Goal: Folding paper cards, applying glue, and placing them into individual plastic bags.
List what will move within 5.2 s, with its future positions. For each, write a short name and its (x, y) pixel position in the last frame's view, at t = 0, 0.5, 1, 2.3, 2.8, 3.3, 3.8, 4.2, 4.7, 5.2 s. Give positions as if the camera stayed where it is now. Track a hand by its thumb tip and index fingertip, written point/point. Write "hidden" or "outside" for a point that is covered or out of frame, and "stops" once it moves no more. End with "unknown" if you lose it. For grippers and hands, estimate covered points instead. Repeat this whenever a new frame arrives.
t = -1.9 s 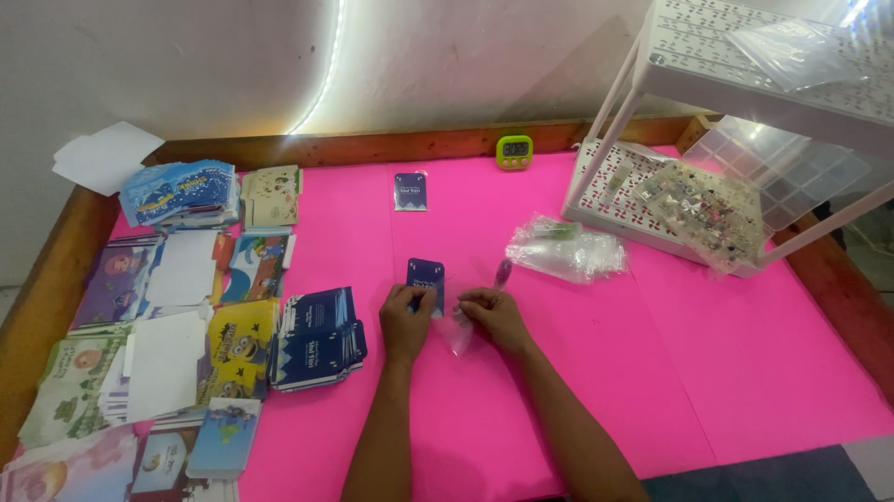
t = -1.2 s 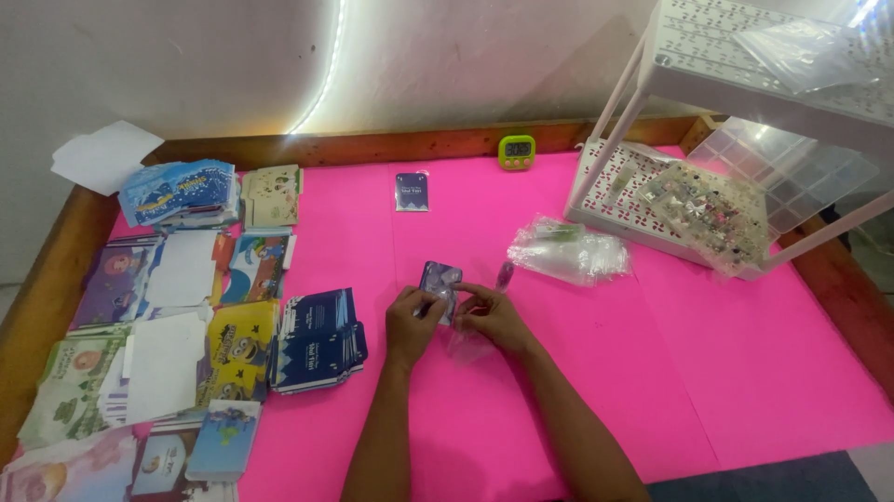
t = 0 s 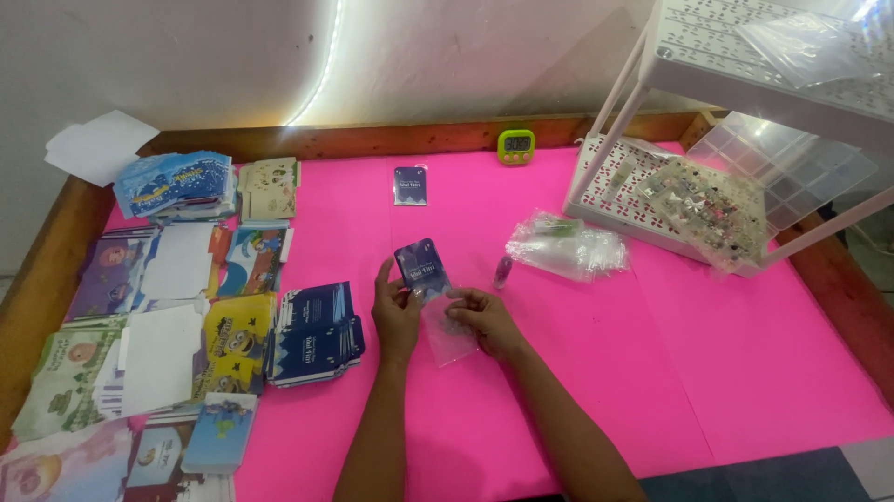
navy folded paper envelope: (422, 271) (413, 277) (417, 281) (428, 295) (424, 303) (431, 304) (442, 309) (445, 313) (455, 331) (459, 338)
small clear plastic bag: (450, 329) (461, 329) (460, 335) (470, 337) (471, 343) (469, 346) (463, 348) (464, 346) (462, 342) (460, 338)
left hand: (416, 296)/(387, 261) (409, 287)/(380, 264) (408, 284)/(382, 273) (420, 294)/(411, 281) (415, 298)/(411, 281) (427, 299)/(422, 273) (421, 291)/(426, 276) (423, 296)/(432, 281) (444, 298)/(450, 293) (448, 307)/(445, 304)

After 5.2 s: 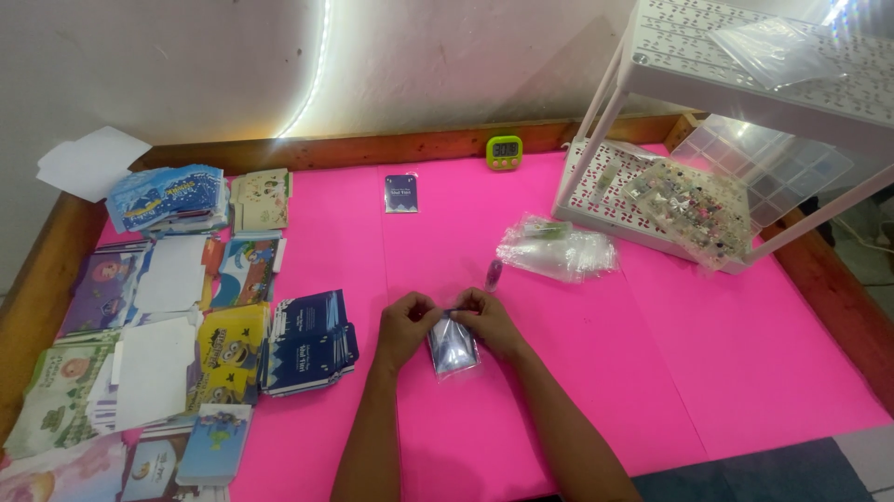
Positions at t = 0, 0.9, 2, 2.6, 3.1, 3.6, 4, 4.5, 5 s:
navy folded paper envelope: (451, 343) (458, 344) (443, 320) (427, 298) (429, 280) (432, 276) (417, 258) (400, 210) (394, 195)
small clear plastic bag: (453, 343) (458, 341) (442, 318) (426, 296) (427, 276) (431, 272) (417, 253) (400, 206) (393, 191)
left hand: (440, 312)/(436, 309) (450, 319)/(445, 312) (431, 301)/(430, 295) (400, 289)/(383, 272) (416, 299)/(390, 267) (425, 304)/(419, 279) (407, 295)/(404, 281) (404, 297)/(406, 284) (407, 297)/(411, 285)
right hand: (446, 315)/(452, 305) (445, 300)/(446, 295) (441, 315)/(441, 296) (446, 315)/(444, 292) (447, 308)/(447, 290) (445, 304)/(440, 284) (427, 287)/(426, 268) (411, 233)/(409, 217) (398, 215)/(404, 204)

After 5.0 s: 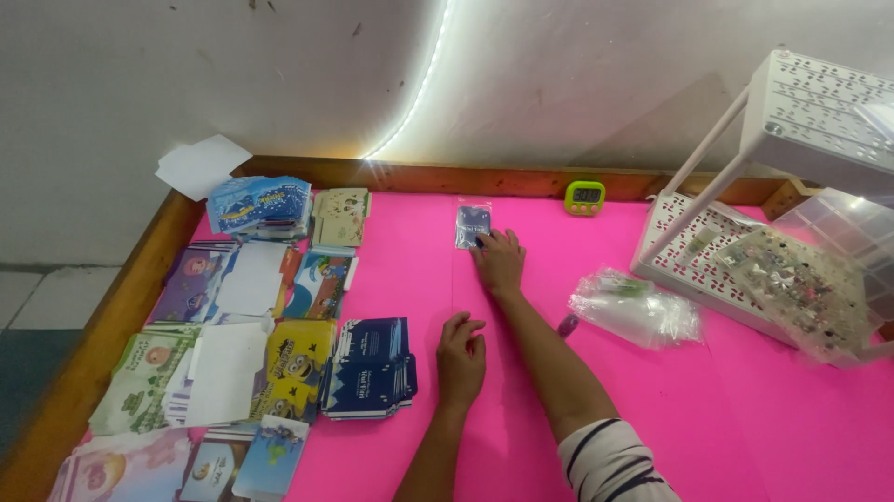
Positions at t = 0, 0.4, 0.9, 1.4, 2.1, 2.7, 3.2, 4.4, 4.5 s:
navy folded paper envelope: (474, 229) (458, 226) (435, 227) stops
small clear plastic bag: (474, 224) (458, 222) (435, 223) stops
navy paper card with white back and flaps: (369, 364) (369, 364) (369, 364) (369, 364) (369, 364) (369, 364) (366, 360) (448, 310) (473, 310)
left hand: (477, 337)/(482, 324) (481, 339)/(486, 327) (479, 340)/(487, 324) (482, 339)/(487, 328) (473, 347)/(480, 344) (473, 333)/(476, 331) (393, 318)/(396, 315) (466, 328)/(462, 318) (460, 330)/(458, 318)
right hand: (470, 246)/(478, 236) (459, 242)/(462, 233) (431, 245)/(444, 228) (436, 247)/(453, 219) (468, 309)/(466, 300) (395, 423)/(397, 372) (454, 337)/(455, 331) (480, 320)/(475, 323) (497, 320)/(492, 318)

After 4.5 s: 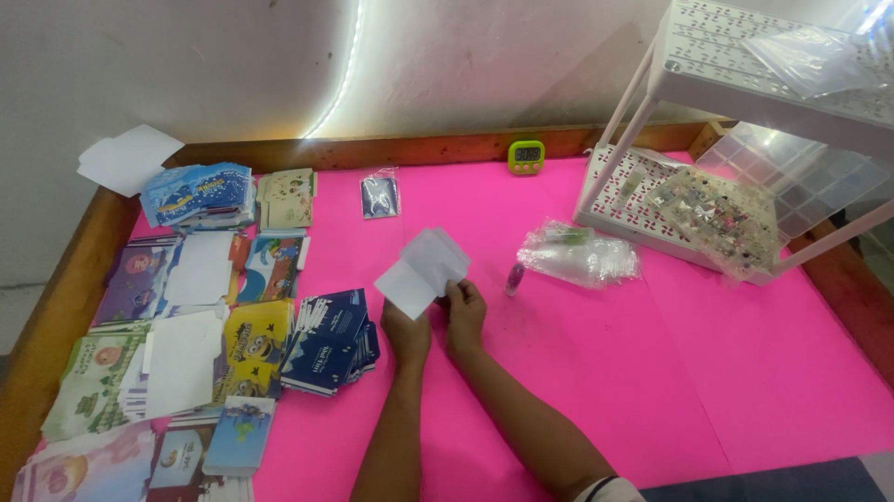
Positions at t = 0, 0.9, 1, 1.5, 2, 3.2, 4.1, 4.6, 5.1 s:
navy paper card with white back and flaps: (422, 273) (446, 299) stops
purple glue stick: (514, 279) (514, 279) (515, 276) (515, 271) (500, 273) (493, 256) (491, 255) (459, 258) (446, 262)
left hand: (412, 294)/(409, 284) (420, 306)/(420, 282) (422, 306)/(423, 282) (475, 311)/(452, 282) (461, 320)/(464, 298) (452, 292)/(445, 272) (446, 291)/(442, 269) (464, 325)/(449, 304) (465, 323)/(450, 304)
right hand: (444, 280)/(440, 278) (503, 291)/(543, 262) (502, 289)/(538, 256) (508, 285)/(522, 267) (503, 282)/(510, 266) (496, 254)/(508, 240) (492, 254)/(504, 239) (452, 264)/(461, 243) (444, 270)/(442, 249)

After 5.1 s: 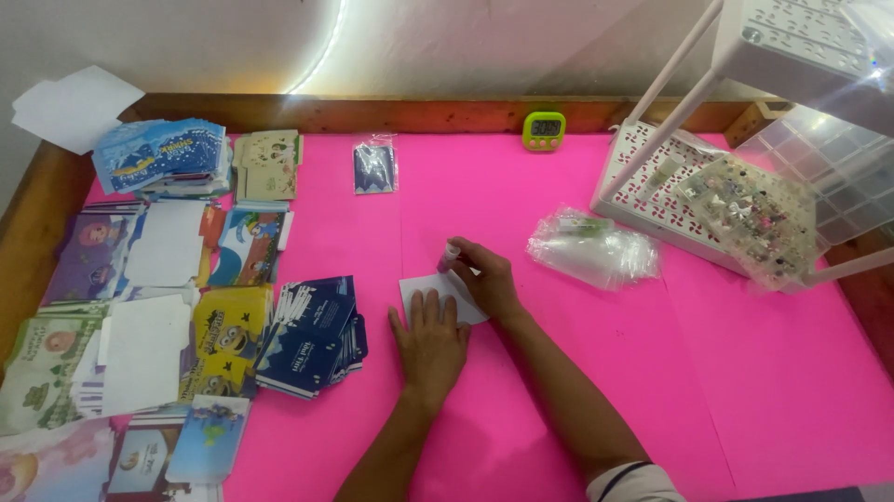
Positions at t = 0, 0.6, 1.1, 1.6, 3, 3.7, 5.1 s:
purple glue stick: (450, 257) (463, 252) (490, 243) (487, 250) (501, 295) (550, 268) (539, 266)
right hand: (446, 262)/(446, 240) (461, 256)/(460, 233) (483, 246)/(490, 220) (484, 253)/(485, 229) (500, 302)/(504, 276) (534, 276)/(548, 259) (466, 286)/(456, 250)

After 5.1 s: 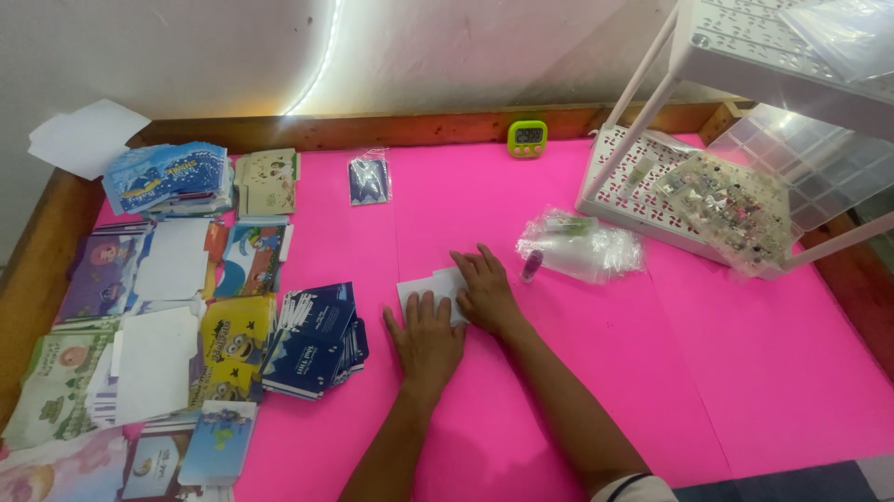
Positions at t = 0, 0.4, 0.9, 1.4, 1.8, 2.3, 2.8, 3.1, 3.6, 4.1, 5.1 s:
left hand: (462, 323)/(446, 301) (464, 322)/(447, 302) (465, 321)/(446, 301) (463, 297)/(442, 276) (457, 296)/(439, 278) (446, 298)/(440, 276) (448, 302)/(455, 277) (452, 300)/(456, 278) (446, 303)/(460, 280) (441, 298)/(453, 279) (420, 283)/(401, 259)
right hand: (463, 288)/(451, 254) (458, 273)/(448, 261) (456, 277)/(452, 273) (462, 291)/(452, 277) (465, 290)/(463, 273) (468, 295)/(473, 269) (464, 301)/(477, 266) (466, 298)/(467, 269) (474, 295)/(465, 271) (473, 300)/(458, 282) (478, 303)/(458, 281)

